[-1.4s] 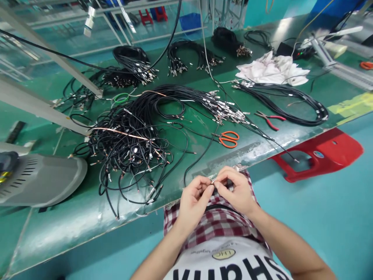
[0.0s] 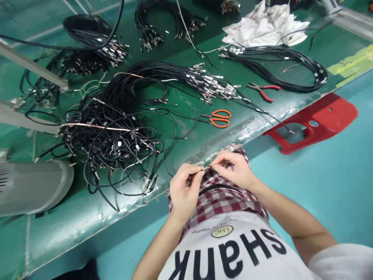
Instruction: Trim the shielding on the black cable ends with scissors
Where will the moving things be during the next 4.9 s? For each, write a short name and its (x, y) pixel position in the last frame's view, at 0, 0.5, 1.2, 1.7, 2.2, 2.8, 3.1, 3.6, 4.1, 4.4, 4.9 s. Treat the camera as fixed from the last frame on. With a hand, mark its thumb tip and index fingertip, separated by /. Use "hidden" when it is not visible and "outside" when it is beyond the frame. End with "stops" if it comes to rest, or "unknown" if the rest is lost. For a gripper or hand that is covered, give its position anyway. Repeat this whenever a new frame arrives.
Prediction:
orange-handled scissors: (216, 118) (216, 118) (216, 118) (233, 123) (226, 147) (232, 157) (228, 164) stops
thin black cable: (181, 141) (178, 133) (183, 139) (194, 143) (182, 141) (192, 144) stops
left hand: (202, 174)/(204, 171) (203, 177)/(207, 175) (205, 175)/(205, 172) (204, 170)/(205, 167) (210, 174)/(209, 173) (210, 168)/(206, 169) stops
right hand: (214, 167)/(213, 168) (213, 174)/(211, 169) (220, 136)/(219, 136) (238, 135)/(235, 129) (212, 167)/(220, 155) (221, 170)/(228, 154) (226, 169)/(233, 162) (224, 170)/(236, 165) (235, 162)/(240, 164) (227, 166)/(238, 162) (227, 164)/(239, 163)

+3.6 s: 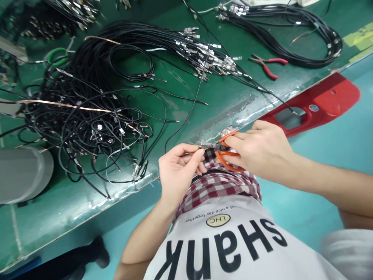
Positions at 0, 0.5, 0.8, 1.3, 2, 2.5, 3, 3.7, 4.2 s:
orange-handled scissors: (222, 149) (223, 148) (223, 148) (222, 147) (228, 152) (224, 136) (224, 137) (223, 157) (224, 154)
thin black cable: (182, 126) (185, 126) (184, 125) (184, 126) (187, 122) (191, 124) (190, 124) (186, 127) (189, 127)
left hand: (206, 150)/(201, 152) (205, 151)/(201, 152) (205, 151)/(200, 153) (205, 151)/(200, 153) (193, 148)/(194, 147) (202, 154)/(202, 155) (200, 152)/(201, 151) (207, 153)/(203, 155) (201, 150)/(203, 152)
right hand: (219, 155)/(233, 150) (232, 145)/(237, 148) (222, 150)/(236, 146) (223, 148)/(237, 147) (223, 160)/(236, 156) (204, 151)/(215, 139) (211, 148)/(217, 146) (214, 171)/(228, 166) (216, 166)/(235, 157)

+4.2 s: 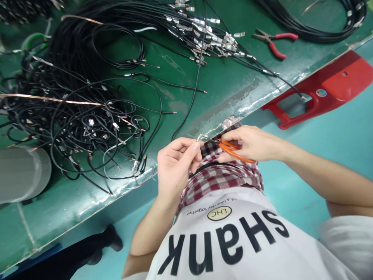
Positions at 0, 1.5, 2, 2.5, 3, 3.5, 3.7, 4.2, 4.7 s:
orange-handled scissors: (226, 147) (225, 148) (224, 147) (231, 146) (228, 128) (229, 124) (228, 123) (228, 121) (230, 129)
thin black cable: (186, 117) (180, 117) (173, 117) (166, 116) (159, 109) (157, 107) (166, 110) (184, 113) (181, 112)
right hand: (217, 160)/(238, 149) (218, 165)/(229, 157) (215, 165)/(229, 158) (218, 155)/(240, 150) (209, 147)/(218, 134) (208, 143)/(218, 130) (208, 142)/(218, 130) (210, 143)/(218, 129) (209, 147)/(220, 132)

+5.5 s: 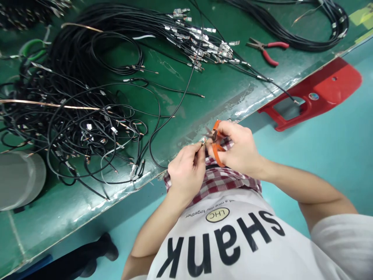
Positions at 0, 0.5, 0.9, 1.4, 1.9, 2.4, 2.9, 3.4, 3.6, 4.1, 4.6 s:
orange-handled scissors: (216, 142) (229, 139) (234, 135) (223, 143) (222, 145) (221, 144) (221, 145) (222, 149) (228, 156) (246, 180) (220, 144)
thin black cable: (170, 117) (179, 119) (185, 120) (187, 121) (187, 122) (188, 121) (189, 121) (190, 122) (191, 121) (194, 120) (190, 120)
left hand: (201, 151)/(203, 147) (207, 153)/(206, 151) (206, 149)/(203, 151) (208, 148)/(203, 152) (207, 146)/(202, 150) (205, 146)/(202, 151) (204, 146)/(202, 151) (205, 148)/(202, 152) (207, 151)/(204, 155) (203, 146)/(200, 151) (204, 148)/(201, 153)
right hand: (214, 147)/(215, 143) (213, 152)/(221, 145) (215, 149)/(222, 141) (222, 146)/(228, 136) (221, 146)/(230, 142) (225, 142)/(232, 143) (223, 144)/(231, 143) (220, 152)/(233, 151) (219, 163)/(239, 158) (229, 182)/(250, 181) (220, 146)/(226, 137)

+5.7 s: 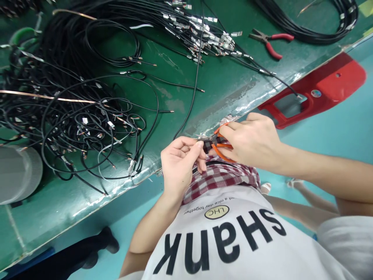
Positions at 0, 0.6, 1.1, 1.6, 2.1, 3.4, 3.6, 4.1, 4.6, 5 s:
orange-handled scissors: (219, 142) (225, 148) (225, 125) (226, 122) (227, 120) (227, 120) (226, 120) (225, 121) (227, 122) (222, 127)
thin black cable: (189, 115) (189, 111) (190, 109) (180, 110) (175, 110) (189, 108) stops
right hand: (218, 141)/(228, 138) (214, 148)/(230, 148) (203, 144)/(214, 133) (204, 144)/(215, 132) (205, 146)/(216, 131) (204, 144)/(215, 131) (204, 143)/(215, 129) (203, 143)/(214, 131) (203, 140)/(215, 131) (203, 137)/(211, 131)

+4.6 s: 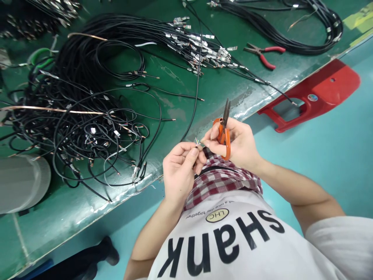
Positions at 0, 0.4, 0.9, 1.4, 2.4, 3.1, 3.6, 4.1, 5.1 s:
orange-handled scissors: (224, 131) (220, 135) (223, 129) (222, 127) (222, 128) (216, 123) (230, 130) (220, 142) (214, 143)
left hand: (199, 148)/(200, 150) (198, 149)/(197, 150) (202, 150)/(197, 151) (201, 150)/(200, 149) (201, 151)/(198, 149) (202, 151)/(201, 149) (201, 153)/(199, 139) (201, 152)/(197, 141) (191, 148)/(193, 136)
right hand: (203, 148)/(214, 139) (203, 145)/(210, 139) (204, 149)/(212, 139) (203, 149)/(213, 137) (203, 149)/(213, 137) (203, 144)/(209, 134) (210, 142)/(218, 136) (212, 146)/(209, 145) (210, 146)/(217, 138)

